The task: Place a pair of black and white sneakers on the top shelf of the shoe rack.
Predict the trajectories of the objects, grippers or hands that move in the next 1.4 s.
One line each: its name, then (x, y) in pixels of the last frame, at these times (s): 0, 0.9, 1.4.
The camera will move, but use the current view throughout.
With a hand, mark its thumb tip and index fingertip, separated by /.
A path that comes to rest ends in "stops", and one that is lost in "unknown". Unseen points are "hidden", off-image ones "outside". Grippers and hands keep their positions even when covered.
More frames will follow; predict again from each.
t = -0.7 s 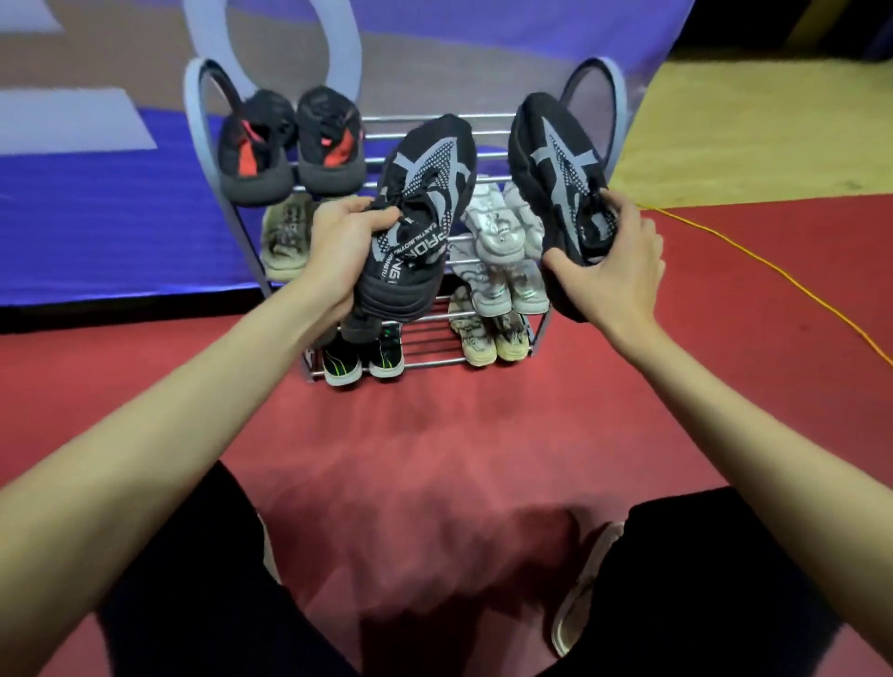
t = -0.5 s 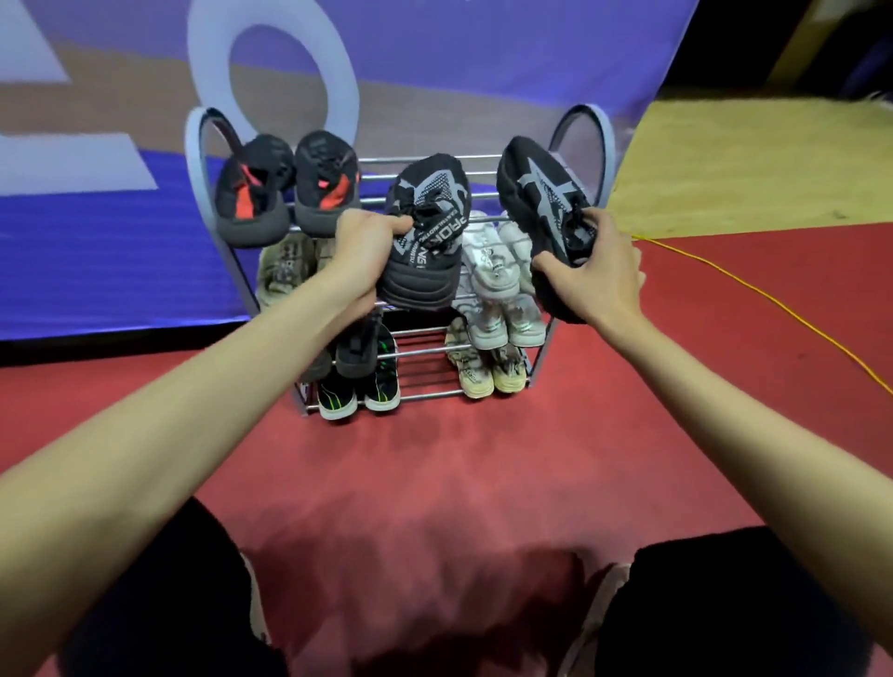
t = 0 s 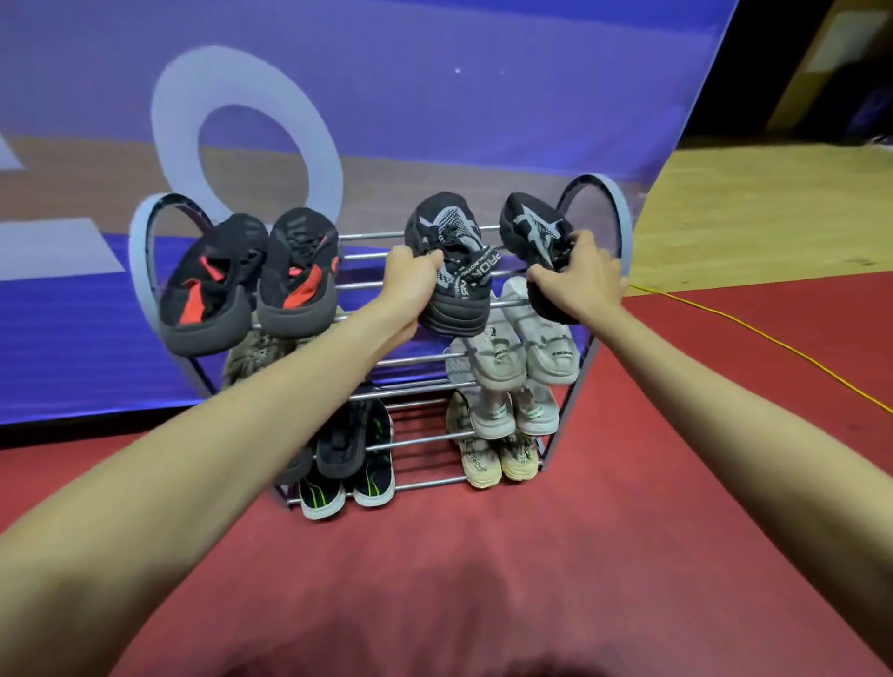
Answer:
black and white sneaker: (451, 262) (499, 256) (499, 259)
left hand: (437, 258)/(447, 258) (499, 242)/(493, 253) (497, 260)/(492, 270)
right hand: (533, 267)/(571, 246) (560, 286)/(589, 237) (566, 290)/(581, 252)

